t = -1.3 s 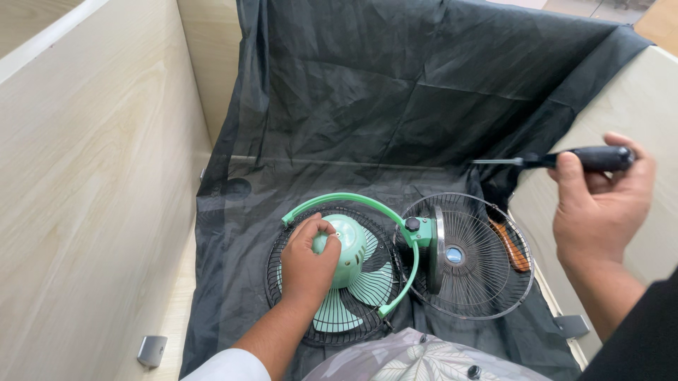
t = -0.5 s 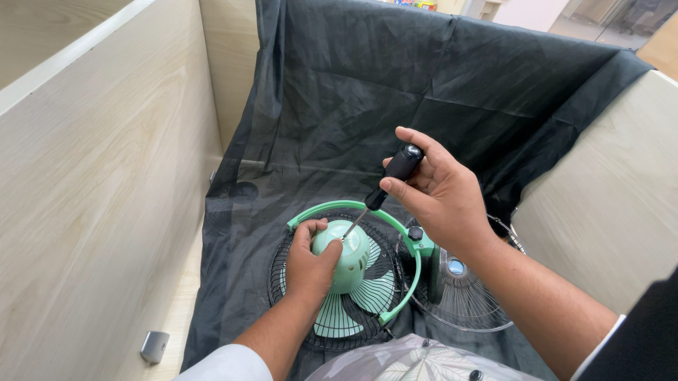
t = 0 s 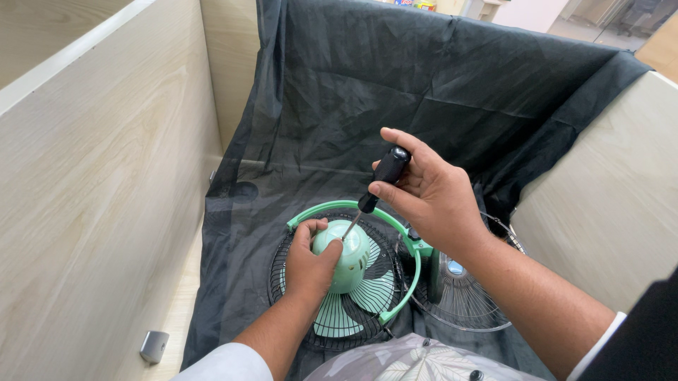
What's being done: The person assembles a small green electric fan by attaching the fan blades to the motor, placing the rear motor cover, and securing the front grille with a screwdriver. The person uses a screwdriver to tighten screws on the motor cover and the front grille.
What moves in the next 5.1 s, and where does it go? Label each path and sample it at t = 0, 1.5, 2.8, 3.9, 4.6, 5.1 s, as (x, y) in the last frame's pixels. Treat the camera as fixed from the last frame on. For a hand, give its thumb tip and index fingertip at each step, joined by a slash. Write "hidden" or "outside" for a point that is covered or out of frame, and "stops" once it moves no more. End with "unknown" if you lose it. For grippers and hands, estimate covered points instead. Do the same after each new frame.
black-handled screwdriver: (373, 195) (358, 191) (357, 197) (353, 202) (363, 190) (364, 193)
left hand: (339, 243)/(328, 226) (349, 258)/(328, 224) (351, 261)/(340, 240) stops
right hand: (373, 189)/(384, 131) (368, 162)/(358, 136) (351, 172)/(366, 153) (342, 178)/(362, 159) (367, 164)/(376, 141) (366, 167)/(381, 149)

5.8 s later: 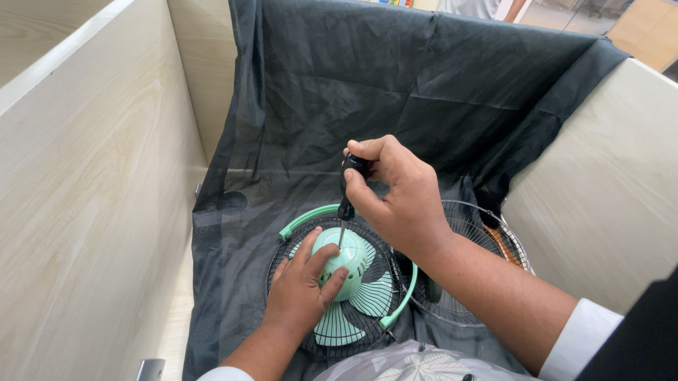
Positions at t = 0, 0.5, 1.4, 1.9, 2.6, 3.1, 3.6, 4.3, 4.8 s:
right hand: (348, 171)/(351, 154) (344, 171)/(353, 158) (326, 174)/(353, 164) (328, 179)/(350, 156) (338, 181)/(342, 157) (360, 175)/(360, 157) (356, 178)/(376, 168) (359, 185)/(371, 167) (355, 189)/(366, 168)

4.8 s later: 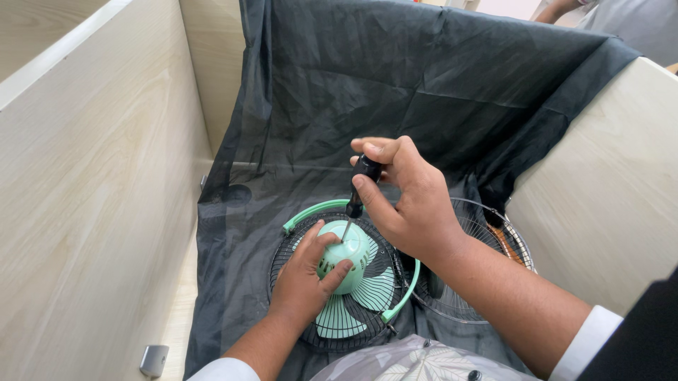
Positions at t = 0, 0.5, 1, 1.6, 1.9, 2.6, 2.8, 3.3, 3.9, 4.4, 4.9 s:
black-handled screwdriver: (357, 200) (361, 200) (359, 202) (361, 204) (388, 188) (429, 206) (443, 204) (485, 221) (491, 220) (493, 226) (513, 229)
small green fan with stand and round base: (344, 262) (344, 262) (345, 264) (345, 258) (347, 257) (346, 258) (343, 254) stops
left hand: (350, 264)/(336, 240) (350, 266)/(336, 241) (350, 267)/(339, 226) (351, 260)/(338, 237) (350, 259)/(339, 237) (355, 262)/(341, 234) (356, 281)/(339, 224) (360, 280)/(320, 206) (361, 270)/(326, 206) (362, 277)/(333, 206) (367, 275)/(322, 198)
right hand: (359, 181)/(371, 160) (359, 175)/(382, 158) (356, 178)/(378, 163) (351, 190)/(380, 165) (393, 172)/(422, 147) (444, 195)/(480, 174) (464, 194)/(502, 179) (512, 210)/(550, 201) (519, 208)/(559, 201) (520, 213)/(558, 208) (555, 219)/(589, 225)

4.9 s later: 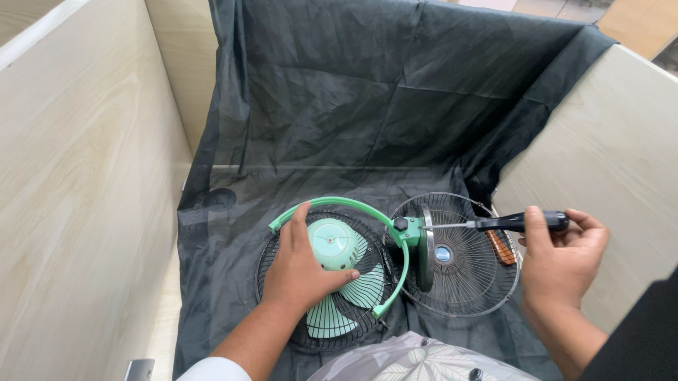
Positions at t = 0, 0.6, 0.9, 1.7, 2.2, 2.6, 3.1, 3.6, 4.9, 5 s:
black-handled screwdriver: (496, 223) (542, 266) (525, 296) (479, 300) (479, 300) (479, 300) (479, 300) (479, 289) (499, 224) (481, 219)
small green fan with stand and round base: (333, 257) (327, 260) (330, 260) (329, 262) (333, 259) (332, 254) (330, 258) (311, 260) (300, 251) (296, 249)
round wire front grille with blue badge: (446, 255) (446, 255) (446, 255) (446, 250) (450, 235) (459, 231) (461, 238) (453, 244) stops
left hand: (353, 279)/(303, 203) (317, 299)/(248, 258) (300, 288)/(254, 281) (280, 262)/(249, 262) (310, 225)/(289, 213) (414, 272)/(418, 214) (438, 282)/(420, 265) (389, 267)/(375, 228) (334, 238)/(334, 237) (331, 231)/(330, 226)
right hand: (535, 211)/(568, 214) (575, 279)/(567, 287) (546, 299)/(540, 300) (513, 276)/(499, 287) (497, 262)/(509, 254) (495, 260)/(507, 253) (495, 297)/(500, 266) (475, 299)/(488, 294) (496, 244)/(493, 243) (483, 240)/(477, 236)

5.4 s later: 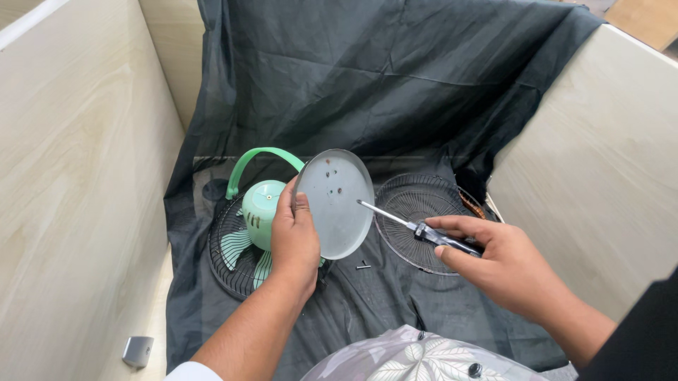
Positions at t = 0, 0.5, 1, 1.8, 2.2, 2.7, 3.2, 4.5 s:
black-handled screwdriver: (426, 232) (414, 227) (409, 230) (418, 245) (414, 244) (416, 247) (414, 243) (421, 228)
left hand: (301, 193)/(307, 176) (307, 206)/(322, 198) (313, 209)/(330, 204) (326, 219)/(340, 223) (329, 222)/(343, 221) (328, 226)/(343, 223) (327, 227)/(343, 224) (321, 219)/(339, 212)
right hand: (439, 250)/(431, 227) (423, 245)/(418, 218) (420, 246)/(414, 217) (420, 233)/(422, 250) (420, 253)/(428, 244) (418, 259)/(428, 254) (416, 241)/(424, 244) (428, 237)/(436, 230)

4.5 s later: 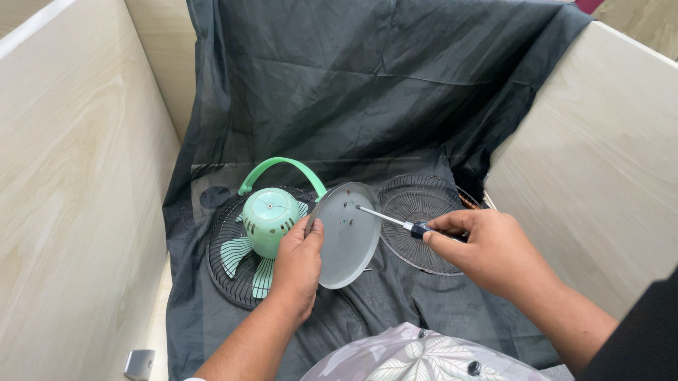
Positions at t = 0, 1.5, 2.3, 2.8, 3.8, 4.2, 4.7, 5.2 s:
black-handled screwdriver: (418, 229) (408, 237) (404, 228) (404, 229) (412, 243) (415, 252) (406, 250) (407, 223)
left hand: (318, 221)/(336, 215) (317, 223)/(337, 222) (326, 215)/(329, 206) (325, 215)/(331, 208) (331, 226)/(334, 218) (290, 202)/(301, 211) (312, 244)/(331, 241) (252, 255)/(276, 254)
right hand: (425, 237)/(433, 231) (415, 242)/(414, 237) (412, 246)/(408, 218) (414, 244)/(407, 221) (422, 244)/(418, 244) (419, 257)/(415, 260) (412, 263)/(401, 244) (415, 241)/(402, 220)

